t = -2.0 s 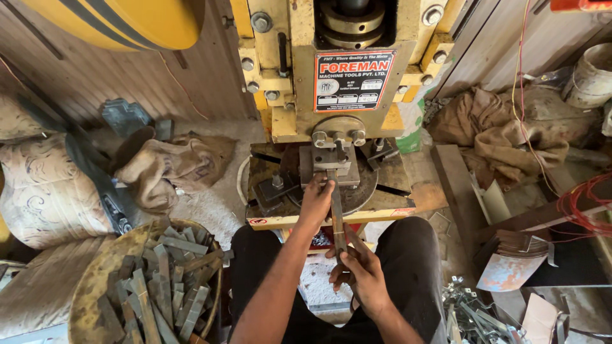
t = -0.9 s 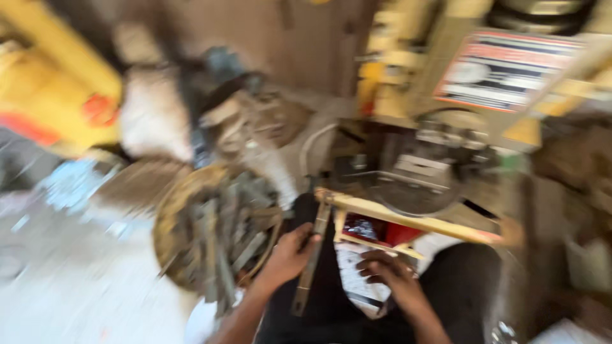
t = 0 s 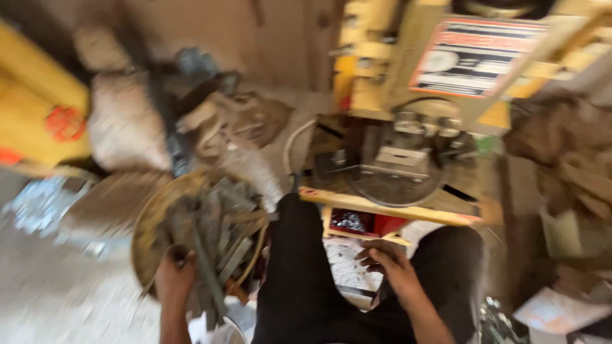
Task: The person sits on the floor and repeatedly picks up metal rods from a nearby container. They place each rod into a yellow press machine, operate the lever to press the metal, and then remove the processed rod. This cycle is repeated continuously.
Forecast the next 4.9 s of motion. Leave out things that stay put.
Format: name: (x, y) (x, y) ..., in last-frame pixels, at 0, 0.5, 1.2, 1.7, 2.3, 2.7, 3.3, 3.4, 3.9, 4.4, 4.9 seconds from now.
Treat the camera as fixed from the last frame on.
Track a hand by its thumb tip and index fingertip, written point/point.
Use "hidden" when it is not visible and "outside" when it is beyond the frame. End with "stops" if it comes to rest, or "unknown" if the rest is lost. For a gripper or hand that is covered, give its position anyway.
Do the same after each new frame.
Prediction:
flat metal strip: (180, 250) (390, 227) (407, 219) (399, 206) (400, 208) (404, 208) (413, 220) (412, 219) (414, 215) (402, 206) (402, 207)
left hand: (193, 254)/(185, 253) (388, 232)/(388, 219) (402, 196)/(398, 201) (396, 172)/(391, 163) (398, 173)/(396, 164) (403, 178)/(399, 157) (402, 197)/(401, 194) (404, 198)/(404, 192) (404, 186)/(404, 187) (397, 165)/(395, 166) (396, 165)/(397, 168)
right hand: (373, 252)/(364, 247) (388, 264)/(387, 249) (403, 253)/(402, 237) (398, 230)/(403, 210) (402, 229)/(403, 208) (398, 229)/(389, 227) (410, 236)/(411, 215) (410, 235)/(411, 213) (409, 241)/(414, 214) (397, 238)/(403, 209) (399, 237)/(403, 209)

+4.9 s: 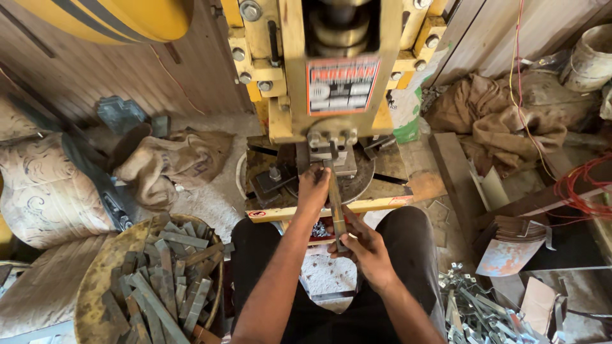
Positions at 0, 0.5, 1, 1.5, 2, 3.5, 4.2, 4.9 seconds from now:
flat metal strip: (337, 207) (336, 213) (223, 310) hidden hidden hidden hidden hidden
flat metal strip: (161, 309) (161, 309) (161, 309) (161, 319) (185, 278) (333, 210) (335, 208) (335, 216)
left hand: (329, 169)/(331, 171) (334, 182)/(331, 180) (213, 295)/(204, 284) (175, 316)/(155, 326) (194, 282)/(189, 273) (330, 179)/(331, 171) (331, 178)/(332, 170) (334, 183)/(326, 169)
right hand: (343, 236)/(343, 208) (344, 248)/(341, 219) (310, 251)/(303, 245) (307, 252)/(300, 246) (333, 248)/(327, 245) (338, 241)/(343, 213) (340, 239)/(345, 211) (341, 232)/(331, 230)

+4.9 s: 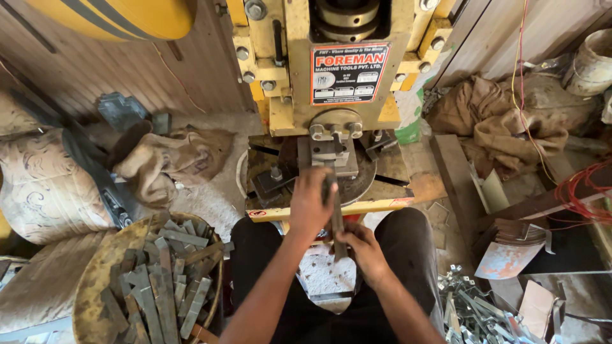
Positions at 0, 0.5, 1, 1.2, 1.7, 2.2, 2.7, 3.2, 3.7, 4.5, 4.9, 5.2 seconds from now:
flat metal strip: (337, 216) (338, 205) (338, 206) (337, 208) (336, 207) (337, 207) (271, 283) hidden hidden hidden hidden hidden
rust-tipped flat metal strip: (148, 304) (148, 304) (148, 304) (148, 304) (148, 304) (148, 304) (148, 304) (148, 304) outside (331, 219) (339, 216) (339, 217)
left hand: (336, 184)/(328, 170) (345, 207)/(340, 200) (333, 175)/(326, 173) (332, 173)/(329, 167) (331, 173)/(328, 171) (333, 171)/(331, 170) (277, 260)/(278, 254) outside (174, 317)/(157, 315) (335, 217)/(338, 216) (333, 185)/(332, 183) (330, 178)/(329, 175)
right hand: (343, 232)/(332, 230) (351, 235)/(345, 218) (348, 241)/(348, 216) (343, 242)/(346, 215) (342, 240)/(344, 213) (344, 238)/(344, 211) (315, 283)/(308, 281) (308, 264)/(300, 261) (311, 262)/(303, 260) (345, 247)/(346, 225) stops

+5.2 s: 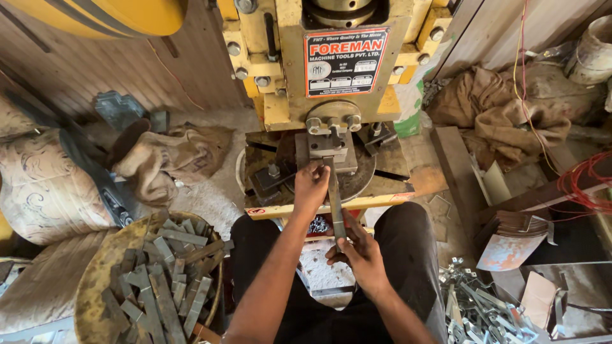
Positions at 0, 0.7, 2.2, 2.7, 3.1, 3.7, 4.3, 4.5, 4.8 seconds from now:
rust-tipped flat metal strip: (336, 205) (335, 202) (339, 203) (338, 202) (339, 208) (252, 267) hidden hidden hidden
flat metal strip: hidden hidden hidden hidden hidden hidden (142, 312) (149, 320) (128, 300)
left hand: (329, 169)/(328, 167) (330, 166)/(323, 168) (331, 168)/(327, 164) (330, 169)/(330, 167) (332, 171)/(332, 174) (272, 243)/(269, 238) (171, 307)/(151, 311) (165, 298)/(146, 305) (154, 296)/(146, 297)
right hand: (340, 239)/(345, 211) (345, 232)/(342, 207) (342, 238)/(345, 208) (344, 236)/(345, 207) (346, 240)/(345, 209) (330, 251)/(321, 246) (312, 254)/(303, 251) (323, 251)/(314, 247) (329, 254)/(321, 250)

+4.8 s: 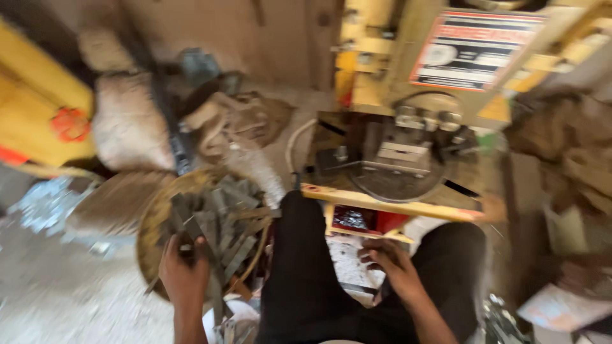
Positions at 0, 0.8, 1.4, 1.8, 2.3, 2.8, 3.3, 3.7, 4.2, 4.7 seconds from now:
flat metal strip: (184, 239) (404, 217) (398, 209) (399, 209) (400, 212) (429, 238) (405, 206) (397, 207) (397, 205) (390, 210)
left hand: (205, 242)/(198, 241) (405, 200)/(402, 199) (400, 172)/(395, 166) (400, 171)/(393, 166) (401, 172)/(393, 170) (421, 250)/(423, 238) (406, 193)/(404, 193) (398, 168)/(394, 165) (398, 167)/(393, 165) (400, 182)/(397, 182)
right hand: (373, 253)/(365, 247) (406, 255)/(410, 234) (399, 245)/(406, 219) (402, 244)/(407, 219) (402, 242)/(406, 217) (464, 248)/(437, 252) (406, 242)/(409, 218) (396, 244)/(404, 216) (398, 243)/(404, 215) (390, 246)/(385, 226)

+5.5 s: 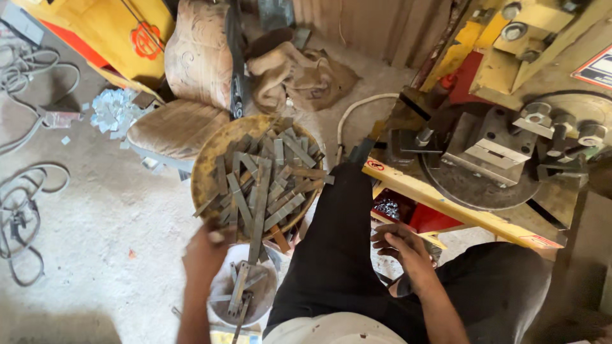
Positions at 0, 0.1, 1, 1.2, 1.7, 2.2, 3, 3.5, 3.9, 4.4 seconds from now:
flat metal strip: (260, 210) (257, 213) (438, 224) (477, 222) (487, 214) (476, 211) (479, 209) (482, 273) (485, 212) (479, 216)
left hand: (232, 233)/(215, 219) (259, 221)/(240, 208) (424, 220)/(430, 209) (462, 213)/(464, 205) (476, 195)/(471, 196) (472, 169)/(466, 164) (471, 167)/(466, 165) (472, 233)/(484, 232) (472, 208)/(465, 203) (474, 179)/(466, 180)
right hand: (389, 235)/(380, 231) (390, 237)/(380, 233) (425, 252)/(427, 229) (454, 246)/(463, 225) (461, 244)/(474, 220) (454, 237)/(472, 213) (464, 236)/(477, 211) (467, 249)/(457, 229) (463, 240)/(466, 221) (455, 242)/(468, 218)

